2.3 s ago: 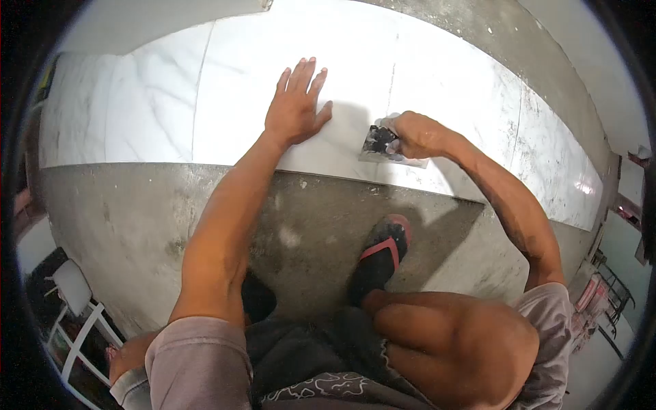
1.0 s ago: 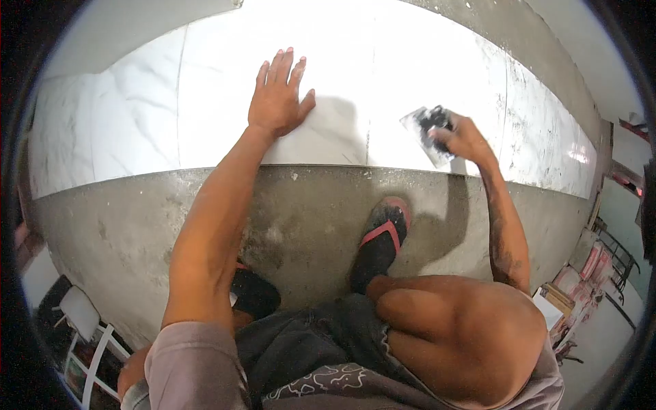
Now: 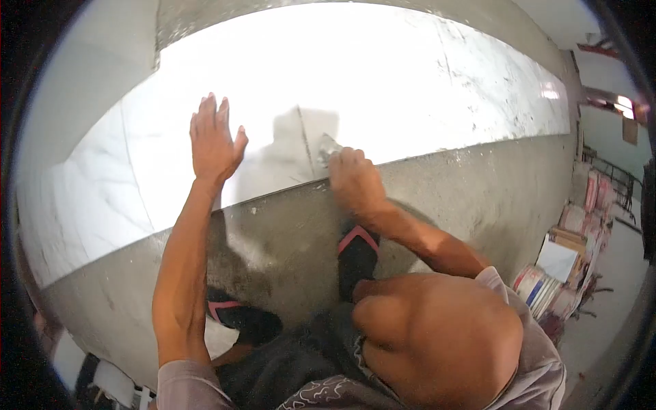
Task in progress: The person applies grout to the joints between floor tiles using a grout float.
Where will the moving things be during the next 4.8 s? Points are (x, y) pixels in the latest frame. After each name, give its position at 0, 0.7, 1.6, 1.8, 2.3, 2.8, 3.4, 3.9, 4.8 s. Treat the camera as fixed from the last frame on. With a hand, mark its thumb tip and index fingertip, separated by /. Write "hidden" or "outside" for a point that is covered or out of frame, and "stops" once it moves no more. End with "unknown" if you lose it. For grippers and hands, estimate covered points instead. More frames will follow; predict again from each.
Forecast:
grout float with black handle: (331, 154) (412, 137) (415, 137) (407, 147) (450, 140) (446, 137) (447, 144) (425, 158) (423, 138)
left hand: (238, 128)/(223, 99) (240, 129)/(228, 98) (243, 127)/(231, 96) (243, 128)/(231, 97) (359, 181)/(365, 162) (358, 186)/(362, 178) (351, 186)/(355, 177) (344, 183)/(352, 174) (338, 174)/(357, 163)
right hand: (341, 169)/(342, 160) (407, 150)/(413, 142) (420, 149)/(423, 142) (417, 156)/(419, 149) (454, 157)/(456, 140) (450, 152)/(455, 139) (440, 139)/(446, 137) (427, 153)/(438, 149) (432, 151)/(432, 142)

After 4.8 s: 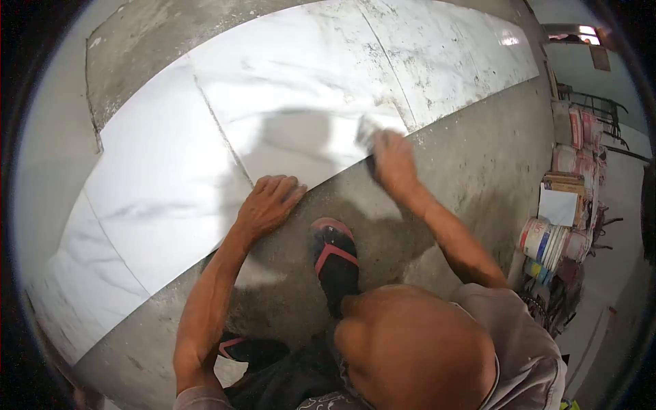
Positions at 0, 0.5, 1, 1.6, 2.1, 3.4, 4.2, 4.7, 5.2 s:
grout float with black handle: (369, 136) (366, 140) (379, 146) (374, 155) (379, 74) (399, 100) (305, 100) (356, 54) (302, 50)
right hand: (382, 148)/(379, 138) (383, 145)/(383, 137) (393, 157)/(391, 145) (389, 166)/(386, 152) (376, 93)/(378, 86) (392, 114)/(397, 112) (322, 93)/(325, 84) (358, 62)/(369, 54) (314, 58)/(319, 52)

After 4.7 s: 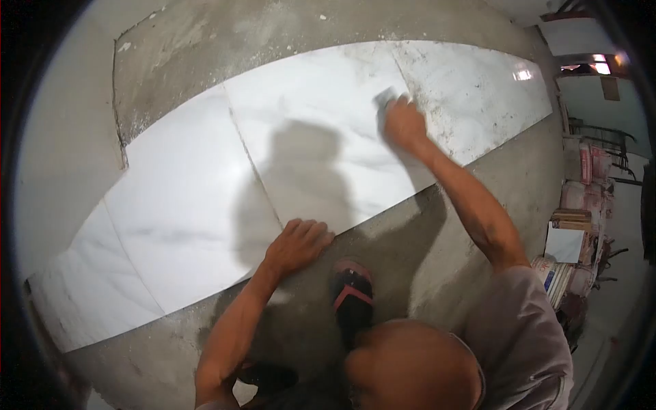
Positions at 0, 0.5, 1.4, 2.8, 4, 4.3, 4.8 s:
grout float with black handle: (388, 104) (338, 95) (320, 66) (384, 207) (466, 82) (474, 64) (470, 153)
left hand: (316, 246)/(332, 233) (317, 247)/(333, 234) (317, 245)/(332, 232) (320, 247)/(331, 233) (331, 245)/(344, 218) (372, 233)/(357, 212) (385, 227)/(344, 215)
right hand: (390, 113)/(400, 105) (349, 105)/(354, 99) (325, 80)/(329, 72) (398, 234)/(391, 208) (466, 78)/(468, 80) (475, 70)/(476, 67) (467, 163)/(459, 150)

